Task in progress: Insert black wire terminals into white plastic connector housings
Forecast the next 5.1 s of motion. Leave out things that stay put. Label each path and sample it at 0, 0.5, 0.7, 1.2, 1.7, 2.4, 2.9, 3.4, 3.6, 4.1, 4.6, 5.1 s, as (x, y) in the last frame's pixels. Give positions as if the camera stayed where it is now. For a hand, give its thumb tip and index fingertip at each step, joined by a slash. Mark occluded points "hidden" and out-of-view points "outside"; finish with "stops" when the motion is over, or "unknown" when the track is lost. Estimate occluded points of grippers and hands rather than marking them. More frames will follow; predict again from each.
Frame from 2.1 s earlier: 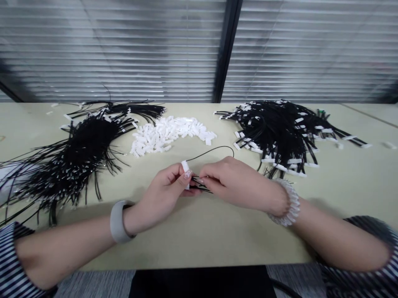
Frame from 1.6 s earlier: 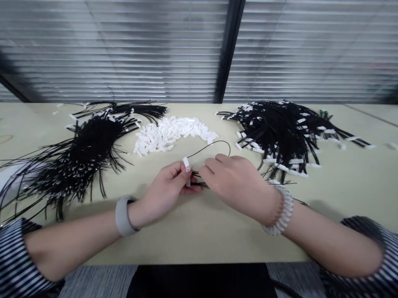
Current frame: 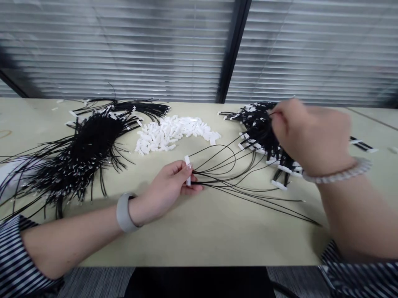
white plastic connector housing: (187, 161) (191, 164) (194, 165) (196, 170) (198, 172) (190, 164) (188, 163) (189, 164) (184, 160) (190, 163) (197, 172) (200, 178)
black wire harness with white end connector: (227, 178) (234, 180) (236, 183) (228, 189) (226, 192) (227, 182) (226, 180) (224, 180) (224, 175) (234, 178) (228, 194) (230, 200)
left hand: (195, 166)/(193, 176) (199, 168)/(197, 178) (200, 171)/(199, 180) (205, 176)/(207, 179) (207, 179)/(205, 189) (199, 170)/(198, 179) (196, 170)/(195, 180) (197, 171)/(196, 180) (192, 166)/(192, 175) (197, 169)/(196, 179) (204, 180)/(202, 190) (208, 186)/(204, 197)
right hand: (278, 117)/(276, 121) (305, 101)/(302, 91) (297, 103)/(298, 80) (218, 163)/(212, 164) (218, 162)/(212, 161) (223, 165)/(236, 172) (215, 182)/(222, 194) (225, 173)/(230, 180) (250, 153)/(247, 153) (257, 138)/(249, 121) (219, 166)/(214, 172) (216, 169)/(210, 177)

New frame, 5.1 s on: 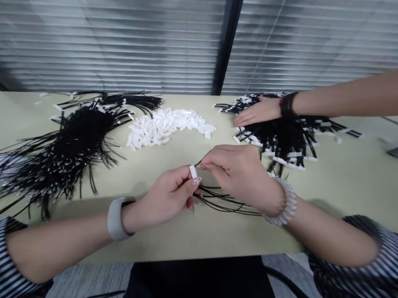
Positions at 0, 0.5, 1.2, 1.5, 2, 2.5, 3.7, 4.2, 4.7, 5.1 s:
white plastic connector housing: (193, 171) (182, 158) (180, 158) (182, 159) (186, 162) (181, 157) (191, 168) (193, 172) (178, 158) (179, 156)
black wire harness with white end connector: (224, 193) (220, 174) (217, 170) (218, 171) (218, 180) (225, 171) (224, 187) (224, 192) (224, 168) (222, 168)
left hand: (201, 180)/(197, 191) (191, 164)/(191, 174) (189, 164)/(189, 173) (192, 165)/(192, 175) (194, 167)/(192, 178) (189, 162)/(188, 174) (198, 175)/(196, 186) (200, 181)/(196, 191) (187, 164)/(188, 173) (188, 163)/(188, 172)
right hand: (209, 163)/(204, 171) (216, 165)/(239, 177) (207, 174)/(215, 185) (202, 175)/(220, 188) (212, 174)/(221, 181) (280, 105)/(274, 95) (214, 162)/(219, 171) (208, 165)/(214, 175) (229, 151)/(232, 158) (216, 166)/(218, 173)

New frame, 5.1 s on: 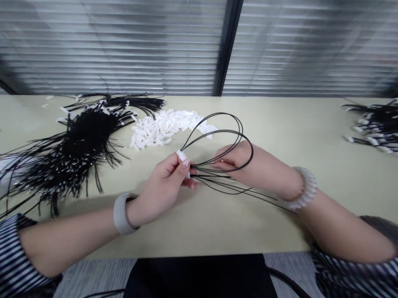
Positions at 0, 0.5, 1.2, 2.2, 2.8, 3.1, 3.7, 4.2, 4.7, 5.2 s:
white plastic connector housing: (182, 156) (177, 153) (192, 163) (195, 166) (184, 156) (186, 157) (191, 162) (192, 163) (192, 163) (196, 165)
black wire harness with white end connector: (224, 167) (220, 162) (227, 182) (227, 195) (225, 167) (229, 169) (227, 181) (228, 182) (227, 182) (229, 187)
left hand: (191, 162)/(191, 171) (185, 155)/(187, 164) (201, 171)/(198, 180) (202, 175)/(199, 187) (192, 160)/(192, 172) (195, 162)/(193, 173) (201, 168)/(198, 180) (200, 169)/(198, 180) (202, 169)/(198, 180) (203, 173)/(198, 184)
right hand: (218, 165)/(220, 172) (280, 102)/(285, 71) (221, 153)/(218, 158) (216, 160)/(208, 162) (244, 136)/(246, 136) (268, 108)/(262, 92) (218, 151)/(221, 158) (221, 152)/(222, 159) (223, 150)/(225, 157) (227, 174)/(237, 184)

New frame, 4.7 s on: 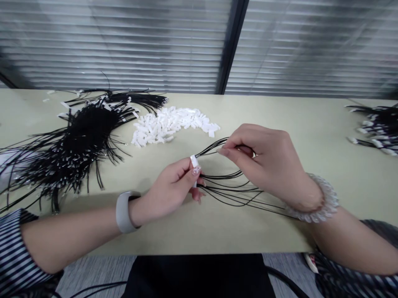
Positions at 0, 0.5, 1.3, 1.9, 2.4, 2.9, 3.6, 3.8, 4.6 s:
white plastic connector housing: (194, 161) (198, 164) (201, 168) (199, 167) (199, 167) (199, 169) (199, 176) (199, 172) (200, 171)
black wire harness with white end connector: (229, 181) (231, 186) (232, 193) (231, 196) (232, 199) (233, 201) (231, 206) (231, 204) (230, 202)
left hand: (204, 168)/(200, 179) (204, 171)/(199, 183) (205, 174)/(203, 185) (203, 175)/(203, 186) (203, 175)/(202, 185) (205, 177)/(203, 186) (207, 187)/(199, 197) (206, 181)/(201, 192) (205, 179)/(202, 190)
right hand: (226, 149)/(228, 156) (229, 173)/(239, 184) (213, 161)/(216, 164) (217, 164)/(220, 166) (220, 165)/(218, 169) (221, 166)/(221, 170) (223, 183)/(221, 182) (218, 170)/(219, 173) (217, 164)/(217, 170)

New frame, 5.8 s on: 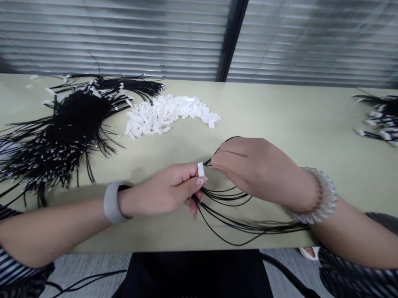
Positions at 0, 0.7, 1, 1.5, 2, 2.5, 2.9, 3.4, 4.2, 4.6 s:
white plastic connector housing: (201, 170) (201, 164) (198, 166) (199, 163) (197, 162) (197, 163) (199, 165) (200, 168) (201, 167) (199, 165)
black wire harness with white end connector: (233, 203) (231, 197) (229, 199) (228, 196) (227, 195) (227, 197) (228, 198) (228, 200) (230, 204) (229, 200)
left hand: (208, 181)/(203, 192) (208, 170)/(204, 183) (207, 171)/(202, 185) (207, 170)/(203, 182) (206, 169)/(202, 184) (205, 170)/(203, 185) (207, 172)/(203, 188) (206, 175)/(201, 190) (208, 173)/(205, 188) (207, 171)/(203, 185)
right hand: (223, 163)/(220, 170) (220, 162)/(217, 163) (217, 165)/(221, 169) (209, 160)/(212, 169) (211, 159)/(213, 166) (213, 160)/(214, 169) (211, 160)/(213, 169) (210, 163)/(215, 173) (204, 161)/(211, 171) (204, 156)/(212, 172)

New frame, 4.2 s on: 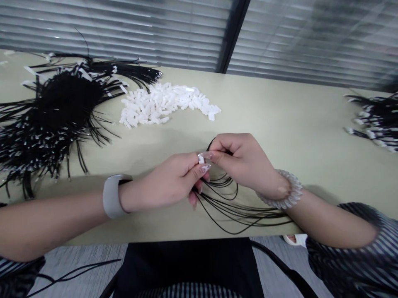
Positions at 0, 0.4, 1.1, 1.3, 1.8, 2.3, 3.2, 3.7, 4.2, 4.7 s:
white plastic connector housing: (201, 159) (199, 156) (199, 158) (198, 159) (199, 157) (202, 162) (196, 153) (199, 162) (194, 155) (197, 158)
black wire harness with white end connector: (229, 195) (228, 191) (225, 193) (225, 193) (227, 192) (233, 190) (233, 181) (230, 193) (226, 184) (224, 189)
right hand: (205, 153)/(211, 163) (205, 148)/(212, 164) (199, 154)/(210, 163) (198, 153)/(210, 162) (201, 152)/(210, 153) (209, 150)/(217, 163) (217, 144)/(225, 138) (209, 156)/(218, 167) (212, 151)/(215, 164) (212, 154)/(213, 165)

